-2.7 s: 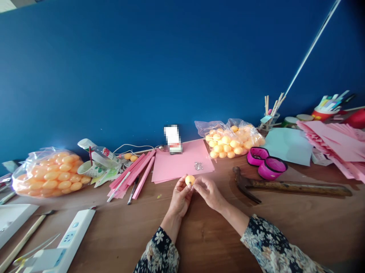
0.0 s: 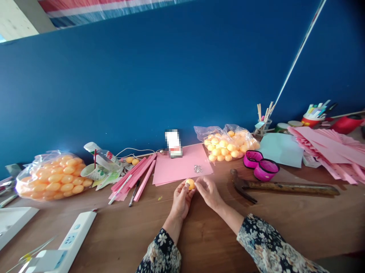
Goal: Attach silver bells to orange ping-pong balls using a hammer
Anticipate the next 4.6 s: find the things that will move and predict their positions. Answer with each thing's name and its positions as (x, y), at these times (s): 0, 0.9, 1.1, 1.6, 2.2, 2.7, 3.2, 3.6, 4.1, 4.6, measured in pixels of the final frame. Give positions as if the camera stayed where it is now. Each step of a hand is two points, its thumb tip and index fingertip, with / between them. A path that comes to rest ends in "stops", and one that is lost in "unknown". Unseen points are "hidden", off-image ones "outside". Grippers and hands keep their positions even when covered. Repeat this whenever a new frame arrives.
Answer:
right hand: (198, 182)/(197, 184) (204, 170)/(201, 171) (203, 172)/(201, 173) (202, 181)/(201, 181) (202, 180)/(199, 180) (198, 182)/(198, 184) stops

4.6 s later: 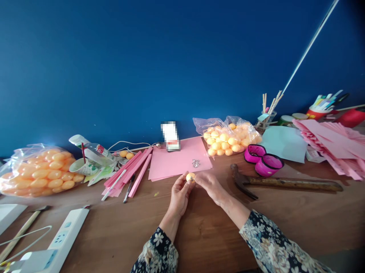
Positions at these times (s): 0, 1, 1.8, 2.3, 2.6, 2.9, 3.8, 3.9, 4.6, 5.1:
right hand: (196, 177)/(194, 180) (196, 177)/(193, 179) (196, 178)/(196, 181) (196, 178)/(196, 180) (196, 178)/(196, 181) (195, 177)/(197, 176) (194, 185)/(191, 176) (194, 185)/(191, 176) (197, 160)/(195, 161) (197, 162)/(196, 162)

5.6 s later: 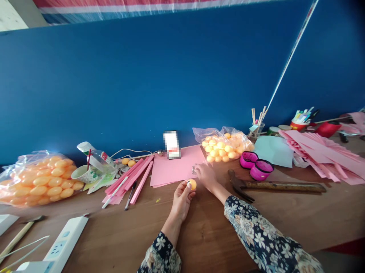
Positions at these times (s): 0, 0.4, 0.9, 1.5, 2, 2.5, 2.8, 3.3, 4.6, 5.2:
right hand: (197, 169)/(196, 170) (197, 168)/(195, 170) (197, 168)/(196, 169) (197, 166)/(196, 168) (199, 168)/(197, 169) (198, 178)/(196, 179) (197, 181)/(195, 182) stops

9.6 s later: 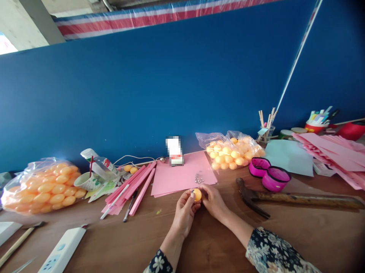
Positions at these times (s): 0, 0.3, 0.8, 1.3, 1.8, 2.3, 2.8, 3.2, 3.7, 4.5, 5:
orange ping-pong ball with silver fitting: (197, 195) (196, 194) (196, 194) (192, 190) stops
left hand: (194, 194)/(195, 191) (194, 194)/(194, 190) (193, 195)/(193, 188) (191, 193)/(188, 187) (191, 193)/(188, 185) (194, 195)/(189, 185) stops

